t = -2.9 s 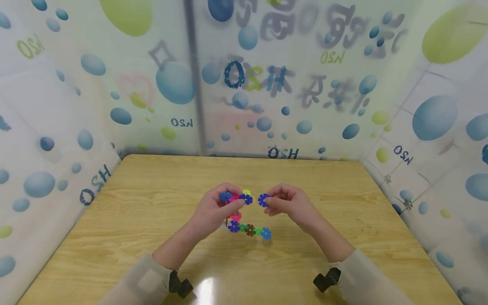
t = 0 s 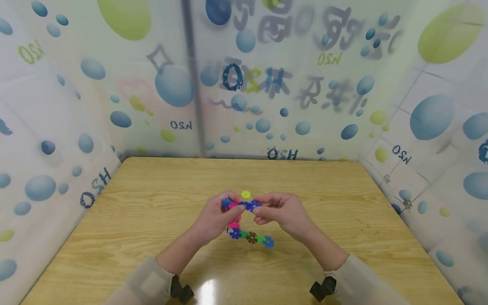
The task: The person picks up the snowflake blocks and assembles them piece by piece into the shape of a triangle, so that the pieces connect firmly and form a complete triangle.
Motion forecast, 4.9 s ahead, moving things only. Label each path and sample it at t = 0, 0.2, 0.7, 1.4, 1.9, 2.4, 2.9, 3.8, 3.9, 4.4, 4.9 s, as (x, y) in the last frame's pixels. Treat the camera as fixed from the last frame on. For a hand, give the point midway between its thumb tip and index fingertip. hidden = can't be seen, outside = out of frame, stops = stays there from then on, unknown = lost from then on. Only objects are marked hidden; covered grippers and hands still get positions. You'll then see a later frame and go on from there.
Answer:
multicolored snowflake block assembly: (233, 223) (232, 221) (223, 219) (223, 222) (223, 222) (226, 220) (228, 220) stops
pink snowflake block: (234, 225) (234, 225) (234, 225) (234, 225) (251, 217) (256, 216) (263, 216) (268, 206) (267, 205) (264, 205) (262, 205)
right hand: (249, 207) (248, 207) (249, 201) (235, 223) (251, 216) (252, 213) (259, 214) (265, 207) stops

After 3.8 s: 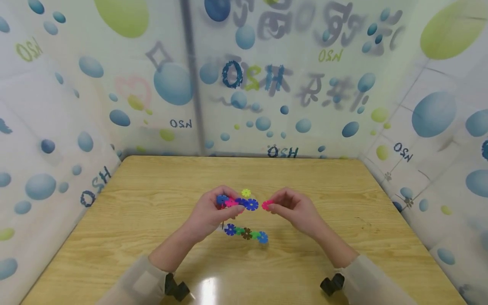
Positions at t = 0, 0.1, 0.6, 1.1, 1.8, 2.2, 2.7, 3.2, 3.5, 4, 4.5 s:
pink snowflake block: (268, 205) (266, 204) (264, 205) (262, 204) (261, 203) (258, 200) stops
pink snowflake block: (237, 213) (237, 213) (237, 213) (237, 213) (237, 213) (237, 213) (237, 213) (237, 213) (238, 210) (248, 207) (267, 197)
right hand: (265, 206) (264, 205) (262, 206) (261, 207) (259, 206) (258, 196) (246, 207) (235, 209) (232, 208) (243, 210) (264, 198)

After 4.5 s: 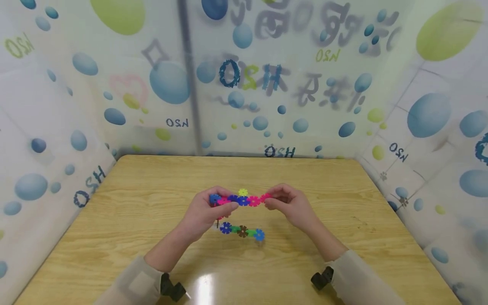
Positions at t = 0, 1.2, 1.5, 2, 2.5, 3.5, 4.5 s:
multicolored snowflake block assembly: (224, 217) (228, 219) (228, 218) (228, 217) (227, 216) (225, 207) (243, 211)
blue snowflake block: (243, 201) (248, 205) (248, 204) (248, 203) (247, 201) (234, 184) (244, 191)
pink snowflake block: (254, 201) (258, 205) (258, 204) (258, 203) (257, 200) (244, 181) (252, 186)
pink snowflake block: (265, 198) (268, 203) (267, 204) (267, 203) (265, 200) (255, 179) (261, 181)
left hand: (231, 202) (237, 206) (238, 205) (239, 204) (238, 202) (222, 189) (232, 198)
right hand: (261, 198) (265, 200) (263, 201) (263, 201) (261, 199) (256, 220) (263, 204)

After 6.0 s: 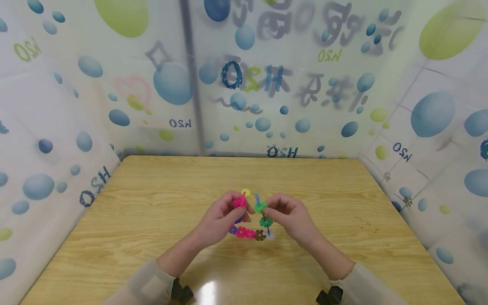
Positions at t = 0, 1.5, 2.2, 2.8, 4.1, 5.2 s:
pink snowflake block: (239, 204) (239, 210) (232, 211) (230, 212) (239, 214) (242, 215)
pink snowflake block: (243, 198) (242, 202) (235, 203) (234, 203) (243, 206) (246, 209)
yellow snowflake block: (246, 192) (246, 192) (246, 192) (246, 192) (265, 193) (250, 203)
left hand: (243, 207) (251, 205) (248, 208) (246, 210) (256, 212) (257, 216)
right hand: (259, 210) (257, 213) (261, 197) (246, 189) (263, 190) (247, 201)

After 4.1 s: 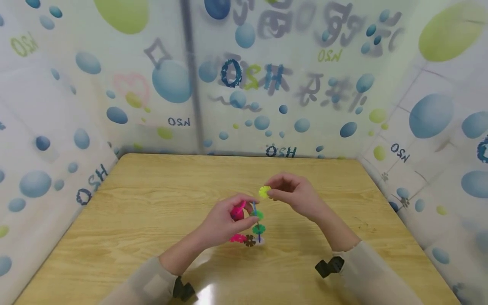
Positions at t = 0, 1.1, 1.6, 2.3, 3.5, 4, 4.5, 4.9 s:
multicolored snowflake block assembly: (248, 229) (249, 233) (250, 230) (252, 231) (250, 222) stops
pink snowflake block: (238, 213) (241, 215) (242, 212) (244, 210) (236, 205) (241, 203) stops
yellow snowflake block: (265, 192) (250, 202) (249, 202) (248, 201) (239, 193) (245, 189) (249, 192) (249, 195)
left hand: (255, 212) (256, 215) (258, 207) (260, 205) (253, 201) (247, 184) (249, 184) (251, 186)
right hand: (263, 190) (246, 201) (246, 200) (244, 199) (258, 202) (257, 205) stops

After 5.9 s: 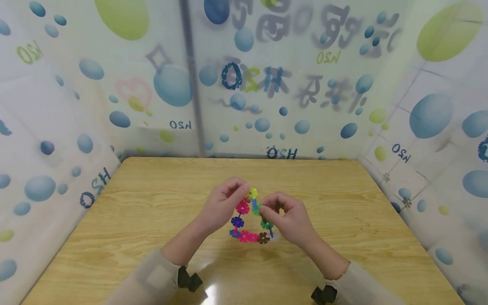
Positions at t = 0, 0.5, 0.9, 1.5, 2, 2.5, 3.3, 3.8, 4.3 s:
multicolored snowflake block assembly: (252, 223) (253, 219) (255, 221) (257, 221) (254, 221) (261, 213) (258, 203) (260, 205) (258, 199)
pink snowflake block: (242, 208) (243, 204) (243, 206) (244, 207) (243, 207) (252, 195) (250, 184) stops
pink snowflake block: (248, 199) (247, 197) (246, 198) (247, 198) (247, 197) (257, 187) (254, 175) stops
yellow snowflake block: (252, 193) (251, 188) (250, 189) (250, 189) (251, 190) (262, 179) (257, 167) (259, 169) (260, 170)
left hand: (245, 190) (246, 188) (244, 186) (243, 187) (244, 188) (249, 192) (242, 201) (241, 202) (240, 197)
right hand: (257, 208) (255, 203) (252, 205) (254, 205) (252, 206) (262, 195) (272, 200) (274, 204) (269, 200)

